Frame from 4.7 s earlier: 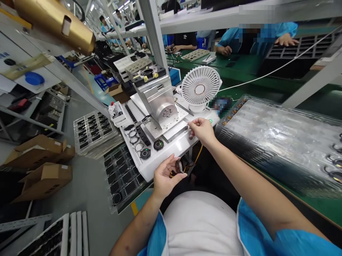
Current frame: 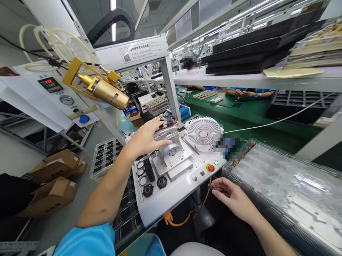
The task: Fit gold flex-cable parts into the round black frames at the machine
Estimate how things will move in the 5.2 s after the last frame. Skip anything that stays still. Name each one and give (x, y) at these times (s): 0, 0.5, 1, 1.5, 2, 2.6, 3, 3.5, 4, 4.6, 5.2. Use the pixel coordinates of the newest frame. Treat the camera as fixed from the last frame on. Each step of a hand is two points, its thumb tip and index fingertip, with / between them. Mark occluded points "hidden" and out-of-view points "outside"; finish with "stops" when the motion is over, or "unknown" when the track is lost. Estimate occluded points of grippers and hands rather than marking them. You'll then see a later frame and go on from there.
round black frame: (212, 186) (216, 180) (205, 217) (206, 221) (206, 226) (200, 227) (197, 228) (189, 223) (200, 232) (205, 237) (195, 216)
round part with gold flex cable: hidden hidden outside outside outside (209, 204) (201, 203) (191, 199) (194, 200) (205, 202) (198, 217)
left hand: (173, 143)/(165, 123) (170, 163)/(166, 146) (201, 224)/(201, 204) (208, 227)/(208, 209) (209, 233)/(208, 216) (196, 241)/(205, 205) (192, 241)/(197, 198) (185, 230)/(191, 198) (210, 255)/(195, 201) outside/(209, 215) (194, 229)/(192, 205)
right hand: (212, 189)/(212, 185) (212, 181)/(213, 163) (205, 225)/(206, 191) (323, 209)/(325, 204) outside (214, 208)/(207, 196) (207, 203)/(201, 203) (190, 162)/(195, 163) (196, 198)/(196, 197) (203, 206)/(203, 204) (196, 214)/(204, 219)

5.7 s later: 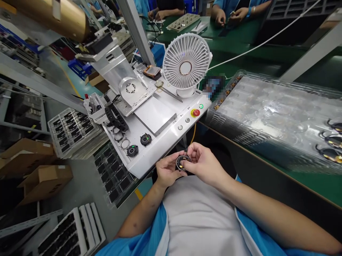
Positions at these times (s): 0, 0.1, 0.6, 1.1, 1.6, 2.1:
round black frame: (183, 163) (183, 163) (182, 163) (183, 162) (163, 153) (171, 155)
round part with gold flex cable: (183, 163) (183, 163) (182, 163) (183, 162) (163, 153) (171, 155)
left hand: (187, 176)/(177, 154) (187, 175)/(177, 154) (186, 175)/(176, 155) (188, 172)/(177, 155) (165, 159)/(161, 148) (180, 162)/(163, 143)
right hand: (181, 163)/(190, 157) (181, 163)/(189, 157) (179, 161)/(188, 154) (177, 161)/(190, 161) (169, 115)/(177, 118) (169, 149)/(179, 150)

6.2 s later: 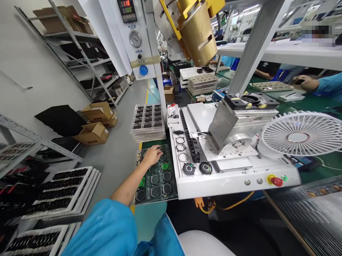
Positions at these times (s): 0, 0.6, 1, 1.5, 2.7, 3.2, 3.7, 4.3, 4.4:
round black frame: (250, 100) (230, 101) (253, 98) (260, 195) (231, 215) (228, 221) (227, 219) (227, 235) (225, 235)
round black frame: (160, 151) (151, 154) (191, 122) (251, 98) hidden hidden hidden hidden hidden
round part with gold flex cable: hidden hidden hidden hidden hidden hidden hidden (304, 228) (295, 221)
left hand: (163, 153)/(163, 154) (153, 153)/(152, 158) (200, 127)/(192, 131) (267, 111)/(251, 99) (252, 230)/(251, 209) (260, 238)/(256, 221) (255, 232)/(251, 219) outside/(260, 216) outside/(255, 215)

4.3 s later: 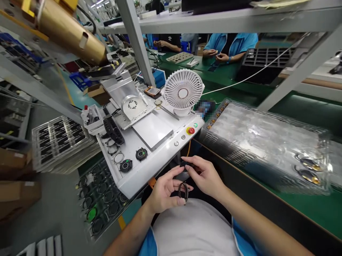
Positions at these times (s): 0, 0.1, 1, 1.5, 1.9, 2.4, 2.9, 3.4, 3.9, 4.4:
round black frame: (183, 193) (182, 194) (169, 189) (187, 190) (185, 191) (176, 180) (175, 182) (174, 183) (171, 178) (162, 175)
round part with gold flex cable: (184, 166) (180, 165) (163, 167) (183, 161) (183, 167) (175, 183) (175, 183) (176, 182) (170, 178) (158, 178)
left hand: (184, 204)/(183, 168) (181, 205)/(182, 169) (172, 198)/(166, 167) (191, 201)/(186, 170) (186, 199)/(189, 177) (176, 192)/(173, 171) (178, 195)/(171, 174) (177, 195)/(169, 174) (174, 185)/(167, 170) (171, 182)/(160, 164)
right hand: (187, 166)/(180, 159) (188, 166)/(179, 163) (175, 136)/(181, 134) (183, 161)/(182, 162) (180, 171)/(183, 168) (177, 180)/(184, 180) (173, 183)/(182, 176) (168, 182)/(180, 175) (166, 177)/(177, 178) (167, 129)/(176, 133)

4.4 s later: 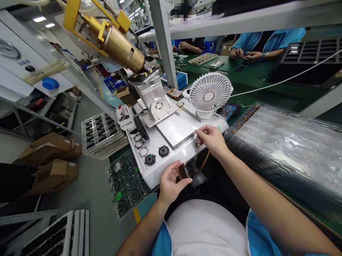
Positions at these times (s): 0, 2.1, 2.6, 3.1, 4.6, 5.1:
round black frame: hidden (157, 86) (157, 86) (157, 86) hidden (215, 168)
round black frame: hidden hidden hidden (121, 165) (123, 162) (125, 106)
left hand: (191, 180)/(181, 161) (208, 200)/(199, 183) (126, 164)/(127, 163) (123, 162)/(124, 164) (127, 162)/(128, 164) (127, 112)/(129, 116)

